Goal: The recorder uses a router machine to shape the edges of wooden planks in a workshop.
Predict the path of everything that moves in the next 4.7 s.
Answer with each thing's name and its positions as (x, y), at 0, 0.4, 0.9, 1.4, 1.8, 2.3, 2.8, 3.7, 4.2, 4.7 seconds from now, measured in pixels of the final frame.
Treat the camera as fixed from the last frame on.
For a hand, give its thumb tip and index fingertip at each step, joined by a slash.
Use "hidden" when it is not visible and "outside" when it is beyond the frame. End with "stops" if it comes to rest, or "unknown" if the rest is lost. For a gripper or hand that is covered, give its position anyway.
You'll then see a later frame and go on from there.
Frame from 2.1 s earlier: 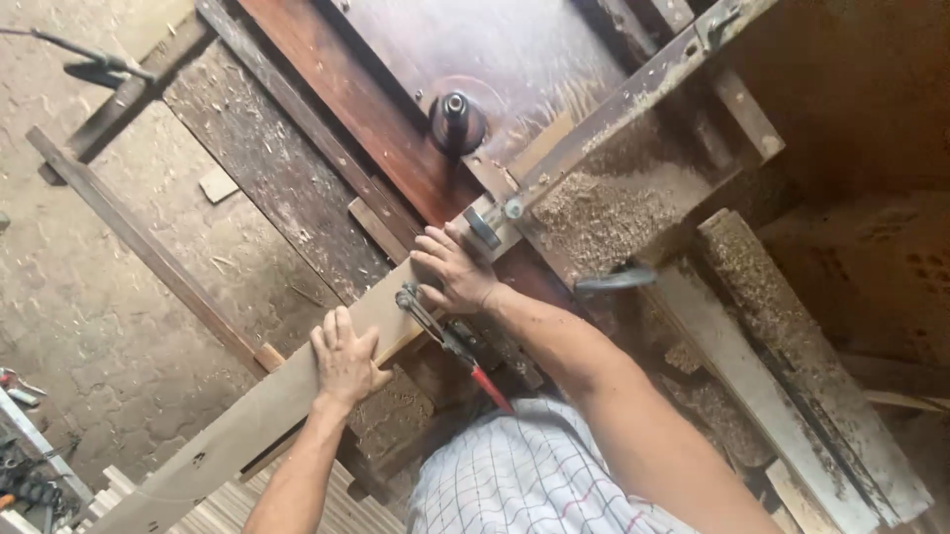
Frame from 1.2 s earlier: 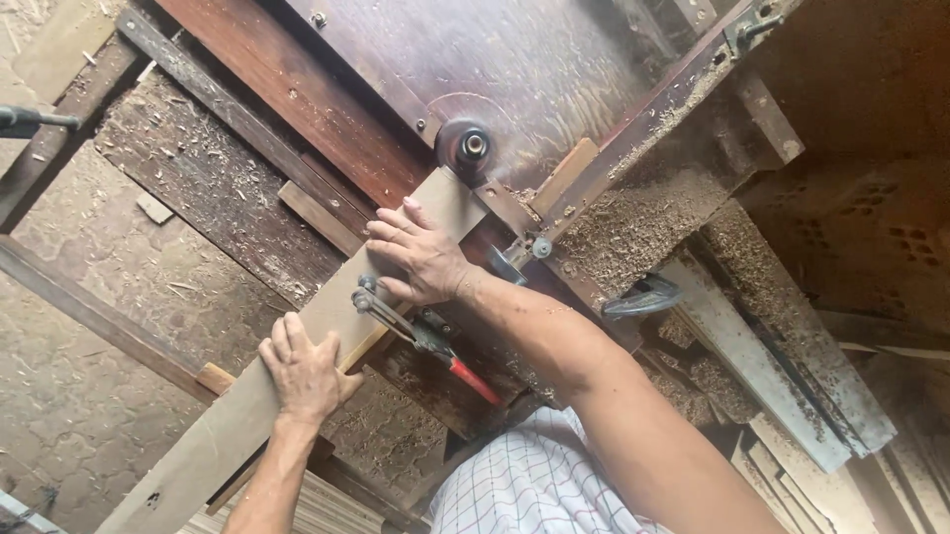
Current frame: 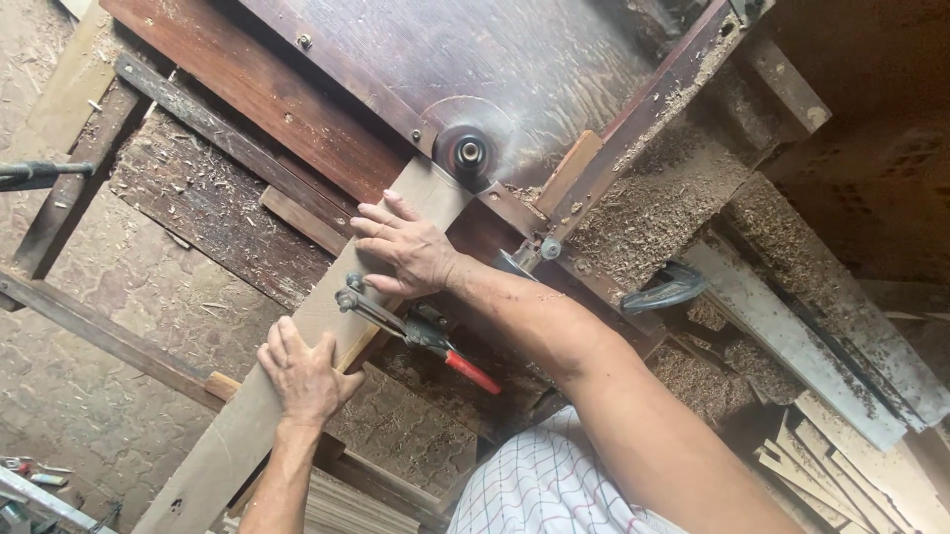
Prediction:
long pale wooden plank: (279, 374) (274, 378) (261, 377) (231, 405) (177, 441) (158, 449) (230, 471) outside (780, 519) (746, 471)
reddish-brown wooden sliding jig: (338, 371) (333, 372) (327, 368) (302, 378) (276, 380) (255, 386) (317, 435) (441, 478) (506, 500) (506, 500)
red-handled toggle clamp: (423, 334) (419, 331) (410, 328) (401, 314) (348, 301) (347, 285) (428, 366) (563, 427) (633, 459) (633, 459)
left hand: (365, 375)/(332, 343) (359, 372)/(328, 338) (351, 367)/(321, 333) (339, 355)/(311, 319) (311, 356)/(279, 314) (300, 352)/(249, 317) (204, 451)/(217, 480) outside (761, 510)/(766, 528) (733, 478)/(738, 496)
right hand: (369, 282)/(361, 243) (368, 274)/(362, 242) (360, 268)/(353, 236) (344, 256)/(338, 229) (378, 338)/(386, 311) (373, 313)/(387, 307) (453, 398)/(447, 376) outside unknown

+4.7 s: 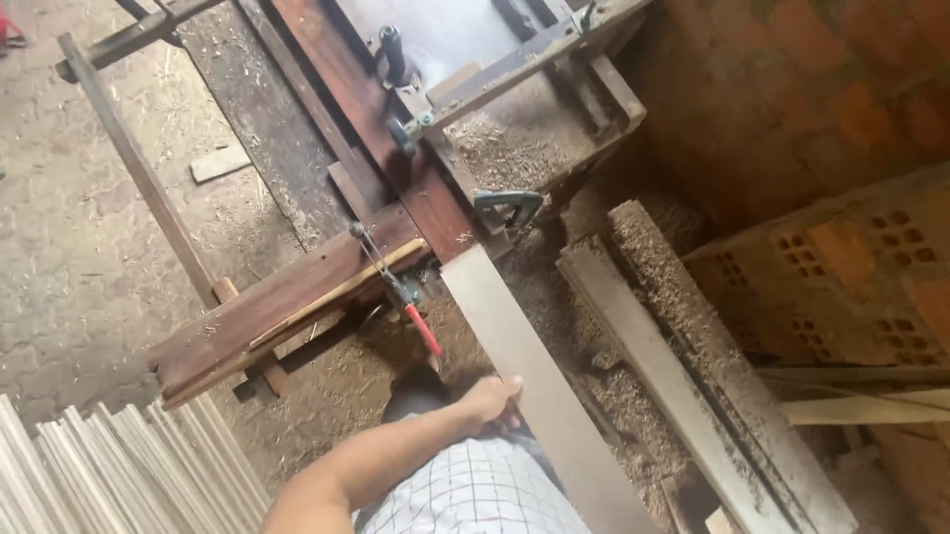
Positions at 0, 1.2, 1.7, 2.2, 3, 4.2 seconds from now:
long pale wooden plank: (552, 415) (495, 291) (478, 260) (473, 249) (453, 202) (444, 225)
left hand: (522, 381)/(524, 405) (392, 143)/(367, 161) (384, 101)/(358, 120) (364, 91)/(349, 111) (348, 35)/(328, 50) (371, 119)/(345, 141)
right hand: (654, 515)/(660, 514) (585, 386)/(598, 416) (578, 379)/(590, 414) (581, 375)/(587, 405) (548, 311)/(552, 344) (589, 410)/(587, 404)

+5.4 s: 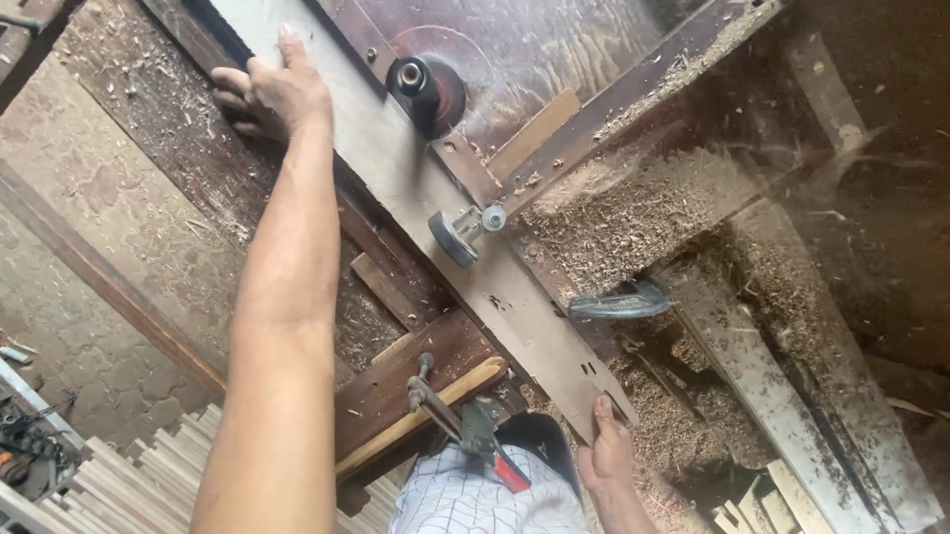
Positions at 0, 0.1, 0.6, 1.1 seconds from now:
long pale wooden plank: (408, 185) (399, 171) (391, 163) (354, 163)
left hand: (281, 31)/(279, 63) (276, 19)/(261, 47) outside (373, 197)/(356, 212)
right hand: (605, 397)/(586, 397) (600, 395)/(585, 387) (579, 370)/(567, 365) (521, 453)/(540, 423)

